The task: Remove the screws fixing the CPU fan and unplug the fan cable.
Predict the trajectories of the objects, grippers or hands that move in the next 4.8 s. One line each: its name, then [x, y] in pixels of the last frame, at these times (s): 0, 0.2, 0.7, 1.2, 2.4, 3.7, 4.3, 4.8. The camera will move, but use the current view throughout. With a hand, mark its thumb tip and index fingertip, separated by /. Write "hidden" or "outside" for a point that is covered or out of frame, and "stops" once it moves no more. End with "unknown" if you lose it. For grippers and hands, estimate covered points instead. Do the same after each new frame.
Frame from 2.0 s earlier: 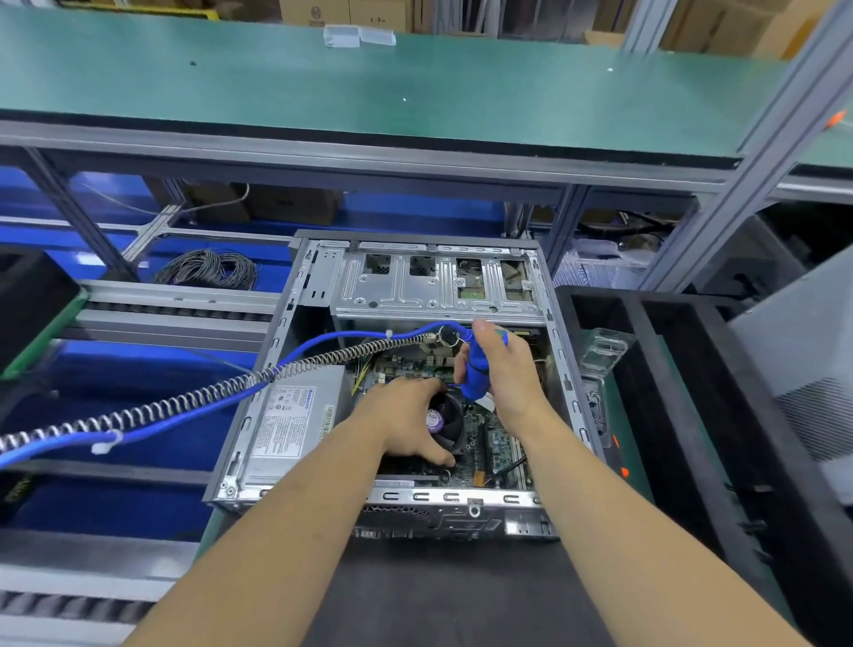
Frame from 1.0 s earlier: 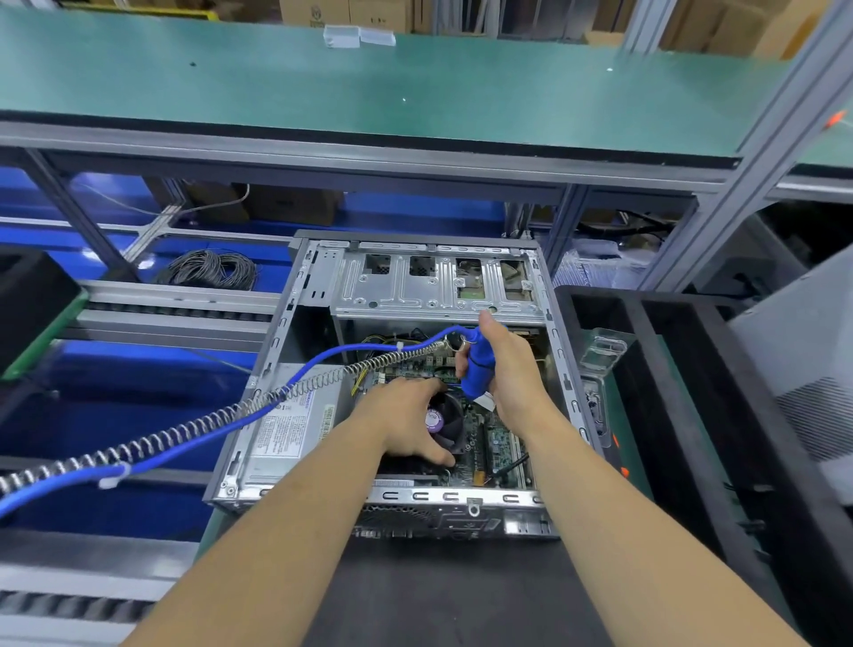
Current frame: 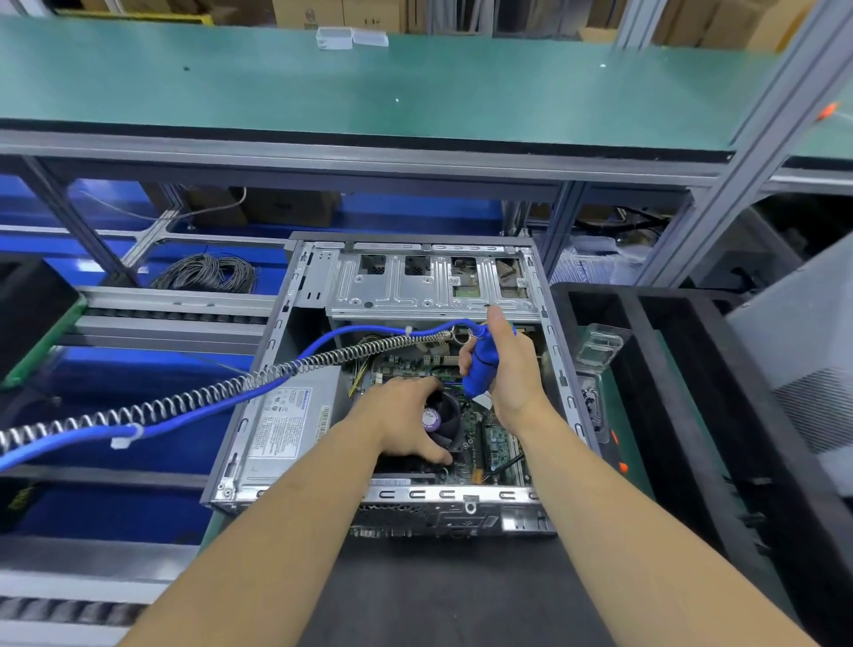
blue electric screwdriver: [481, 364] [476, 366] [478, 367] [484, 398] [476, 412] stops
left hand: [453, 464]/[441, 389] [451, 463]/[441, 391] [450, 464]/[442, 390] [419, 468]/[434, 376] [433, 460]/[432, 394] [436, 462]/[433, 402] [439, 460]/[435, 407] [437, 463]/[434, 398]
right hand: [485, 310]/[467, 354] [472, 315]/[459, 355] [473, 320]/[463, 354] [477, 338]/[466, 384] [461, 366]/[465, 395] [461, 361]/[459, 390] [471, 378]/[466, 406] [460, 363]/[457, 397]

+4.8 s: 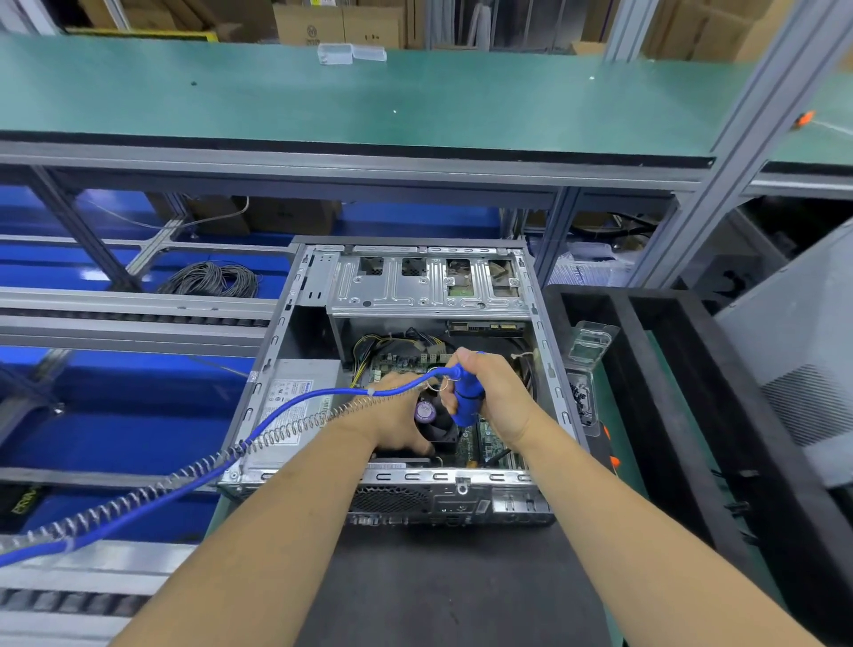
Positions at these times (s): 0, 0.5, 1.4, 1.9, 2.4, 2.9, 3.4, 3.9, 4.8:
blue electric screwdriver: [468, 399] [470, 403] [487, 351] [475, 359] [474, 365] [467, 364] [445, 341] [461, 377] [339, 526]
left hand: [432, 454]/[430, 393] [433, 451]/[435, 402] [435, 456]/[436, 376] [436, 454]/[436, 376] [437, 454]/[436, 382] [442, 456]/[438, 384] [454, 403]/[430, 411] [452, 456]/[408, 470] [391, 368]/[392, 365]
right hand: [452, 354]/[451, 388] [451, 359]/[454, 392] [491, 296]/[470, 328] [473, 302]/[457, 345] [468, 319]/[460, 351] [461, 312]/[450, 347] [427, 357]/[427, 309] [447, 392]/[454, 353] [333, 568]/[340, 524]

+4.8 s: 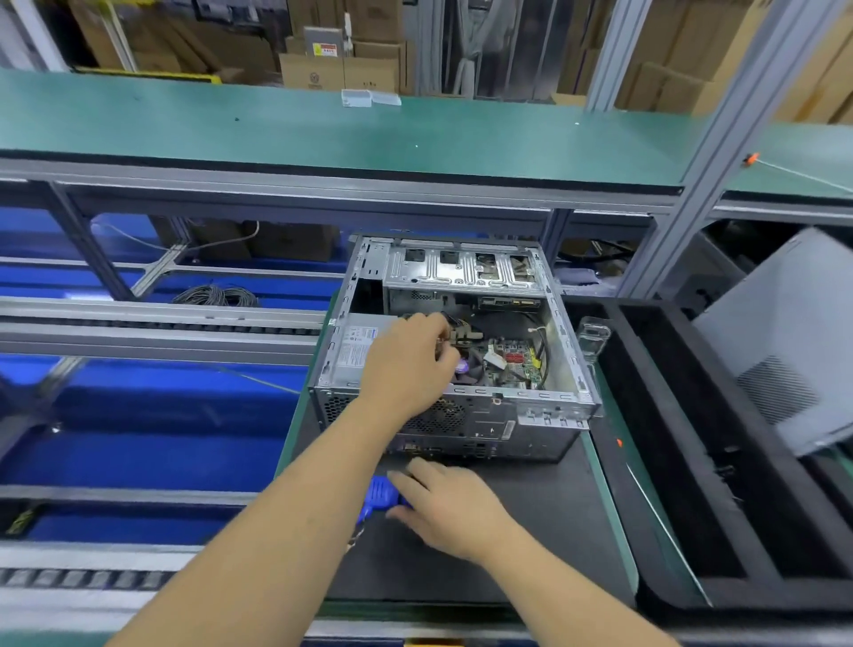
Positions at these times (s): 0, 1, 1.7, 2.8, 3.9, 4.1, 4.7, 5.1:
blue electric screwdriver: [384, 495] [428, 513] stops
long screwdriver with orange and black handle: [620, 443] [615, 437] [689, 283] [551, 213] [553, 210] [554, 209] [526, 207] [520, 209]
left hand: [445, 341]/[444, 340] [520, 358]/[512, 365] [466, 341]/[479, 333] [463, 366]/[454, 369] [464, 402]/[456, 356] stops
right hand: [394, 515]/[396, 481] [616, 431]/[618, 434] [663, 264]/[671, 286] [551, 202]/[551, 199] [554, 195]/[553, 191] [555, 193]/[554, 189] [517, 187]/[543, 136] [519, 160]/[525, 137]

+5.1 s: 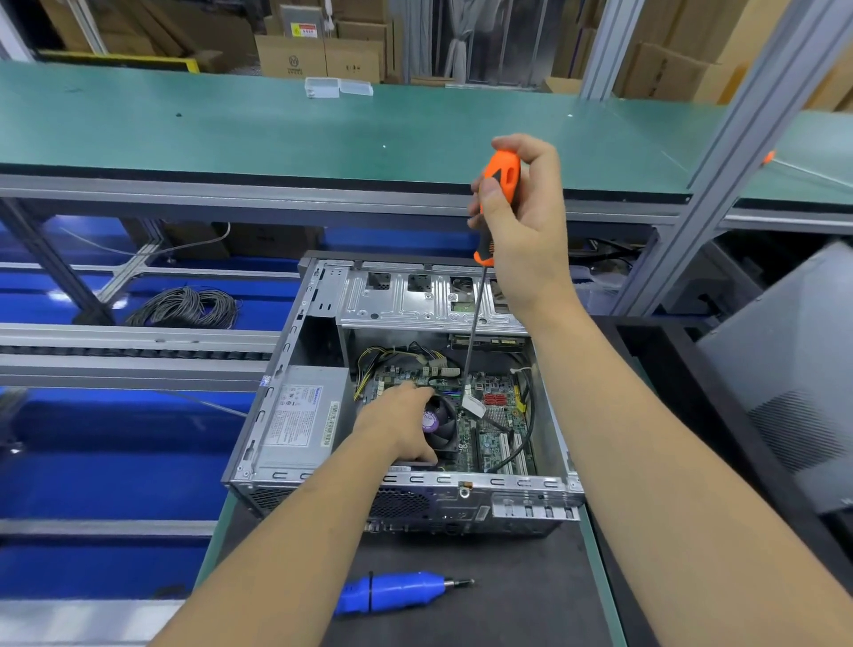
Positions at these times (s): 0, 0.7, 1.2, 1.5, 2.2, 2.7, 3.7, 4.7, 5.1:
long screwdriver with orange and black handle: [485, 255] [503, 265] [501, 259] [494, 257] [491, 261] [512, 265] [519, 263] [494, 264] [519, 268]
right hand: [485, 185]/[492, 154] [501, 219]/[501, 222] [463, 211]/[531, 213] [489, 225]/[485, 223] [482, 232]/[483, 228] [483, 206]/[529, 217] [504, 201]/[520, 199] [485, 220]/[465, 211] [502, 201]/[555, 217]

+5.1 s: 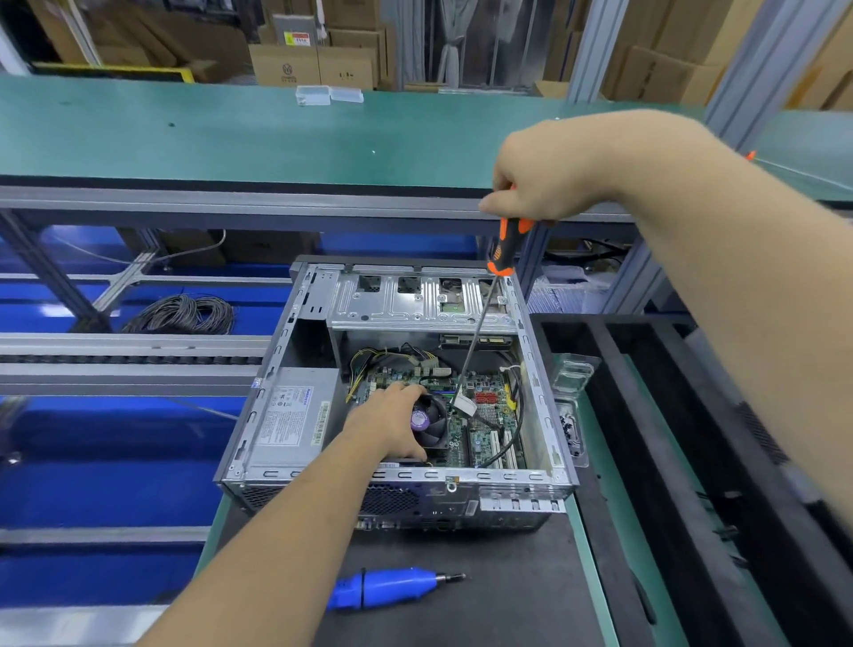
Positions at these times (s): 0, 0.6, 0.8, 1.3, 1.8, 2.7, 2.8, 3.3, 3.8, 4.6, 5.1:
long screwdriver with orange and black handle: [500, 267] [503, 261] [480, 276] [481, 278] [499, 268] [499, 259] [499, 264] [487, 270] [489, 275] [465, 259] [646, 351]
left hand: [426, 462]/[421, 390] [425, 461]/[422, 390] [425, 461]/[422, 389] [424, 461]/[423, 389] [424, 461]/[421, 389] [425, 461]/[422, 391] [424, 461]/[421, 391] [424, 461]/[421, 390] [424, 461]/[421, 390] [423, 459]/[421, 388] [473, 424]/[420, 410]
right hand: [481, 202]/[532, 217] [482, 199]/[536, 206] [473, 234]/[470, 233] [475, 238]/[462, 235] [476, 242]/[518, 223] [475, 205]/[518, 209] [483, 206]/[526, 214] [473, 221]/[481, 223] [481, 226]/[487, 235] [450, 269]/[460, 264] [624, 329]/[642, 359]

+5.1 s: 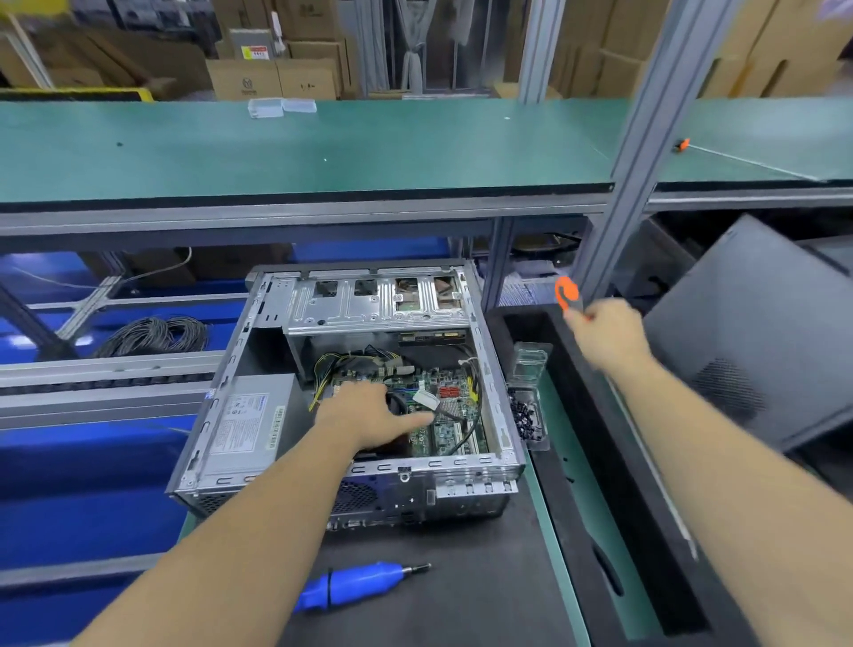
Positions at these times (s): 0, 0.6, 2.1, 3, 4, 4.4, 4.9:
blue electric screwdriver: [352, 583] [352, 583] [401, 375] [425, 347] [417, 357] [419, 356] [408, 362]
long screwdriver with orange and black handle: [589, 334] [566, 463] hidden hidden hidden hidden hidden
left hand: [431, 417]/[382, 409] [402, 415]/[382, 401] [444, 229]/[447, 234] [397, 405]/[385, 383] [421, 434]/[391, 395] stops
right hand: [568, 314]/[586, 341] [564, 469]/[567, 472] [366, 339]/[365, 345] [433, 295]/[410, 334] [419, 310]/[404, 348] [423, 310]/[402, 344] [408, 316]/[391, 353]

